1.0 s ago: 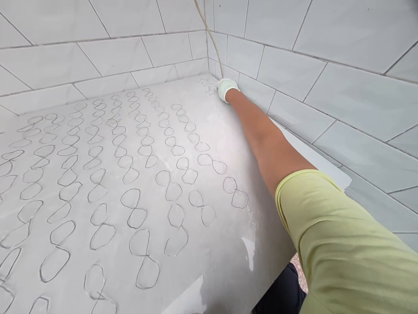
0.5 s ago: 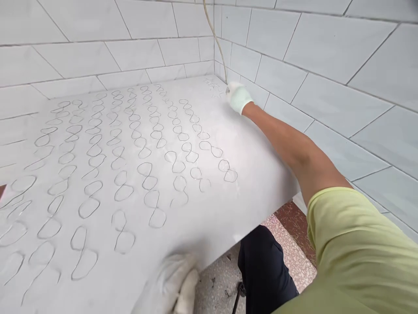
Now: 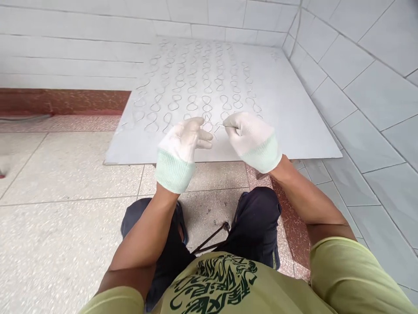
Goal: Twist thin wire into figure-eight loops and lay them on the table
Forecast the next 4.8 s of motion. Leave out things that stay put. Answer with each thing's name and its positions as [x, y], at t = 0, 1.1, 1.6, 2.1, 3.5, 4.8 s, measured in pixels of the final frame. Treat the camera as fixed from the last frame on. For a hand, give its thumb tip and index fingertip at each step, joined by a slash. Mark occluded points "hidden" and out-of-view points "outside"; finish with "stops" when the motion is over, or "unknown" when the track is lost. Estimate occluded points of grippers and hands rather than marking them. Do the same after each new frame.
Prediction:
thin wire piece: hidden [206, 162] [203, 159] [208, 149] [205, 155] [212, 159]
left hand: [197, 117]/[202, 122] [207, 163]/[204, 175] [199, 155]/[197, 168] [189, 140]/[199, 151] [201, 149]/[204, 163] [213, 164]/[211, 173]

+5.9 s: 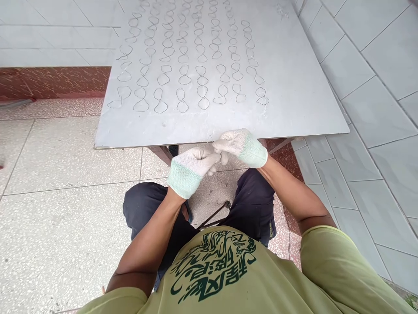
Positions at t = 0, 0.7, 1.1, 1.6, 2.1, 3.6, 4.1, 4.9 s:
thin wire piece: [214, 148] [206, 142] [206, 143] [205, 143] [205, 144] [212, 149] [212, 154] [213, 153]
left hand: [221, 155]/[215, 169] [201, 140]/[204, 154] [197, 138]/[201, 153] [211, 149]/[210, 162] [211, 151]/[209, 161] [205, 149]/[207, 157] [211, 154]/[205, 163] [212, 162]/[211, 164]
right hand: [209, 146]/[218, 154] [210, 124]/[215, 148] [212, 149]/[219, 157] [214, 146]/[220, 156] [213, 146]/[218, 158] [215, 150]/[219, 159] [217, 153]/[220, 164] [217, 148]/[212, 151]

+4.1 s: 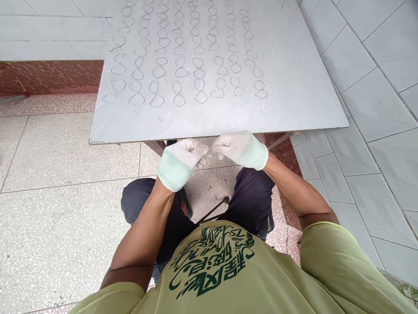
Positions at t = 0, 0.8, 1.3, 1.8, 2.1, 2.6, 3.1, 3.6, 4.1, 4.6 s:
thin wire piece: [210, 149] [210, 148] [209, 149] [207, 154] [207, 152] [205, 154] [206, 151] [206, 153] [205, 153] [206, 160]
left hand: [208, 149]/[203, 158] [210, 157]/[209, 160] [211, 153]/[211, 160] [215, 156]/[211, 163] [211, 152]/[206, 158] [213, 153]/[210, 167] [211, 152]/[206, 162] [210, 154]/[205, 164] [206, 154]/[203, 165] [211, 159]/[201, 177]
right hand: [214, 148]/[217, 159] [215, 143]/[210, 146] [209, 148]/[206, 152] [203, 150]/[210, 158] [203, 145]/[215, 158] [201, 147]/[208, 159] [208, 147]/[203, 137] [208, 151]/[201, 155] [207, 150]/[202, 154] [204, 157]/[206, 169]

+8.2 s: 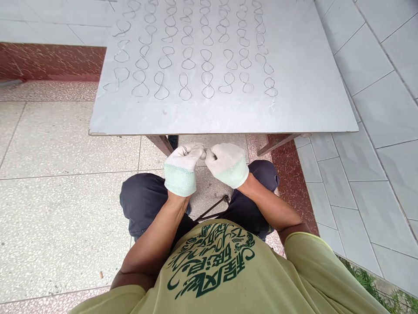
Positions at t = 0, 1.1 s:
right hand: [209, 149]/[213, 161] [218, 140]/[226, 156]

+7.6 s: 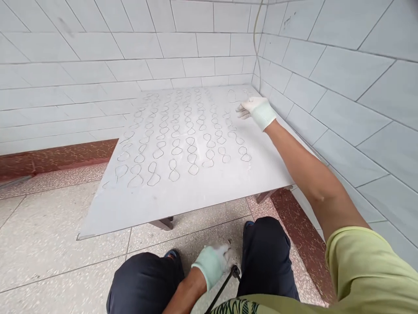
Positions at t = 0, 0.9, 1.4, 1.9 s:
thin wire piece: hidden [186, 183] [185, 174] [185, 177]
left hand: [232, 255]/[232, 260] [179, 179]/[182, 185] [180, 177]/[187, 184] [178, 177]/[177, 169]
right hand: [240, 105]/[237, 109] [186, 182]/[187, 192] [185, 172]/[179, 175] [187, 174]/[183, 183]

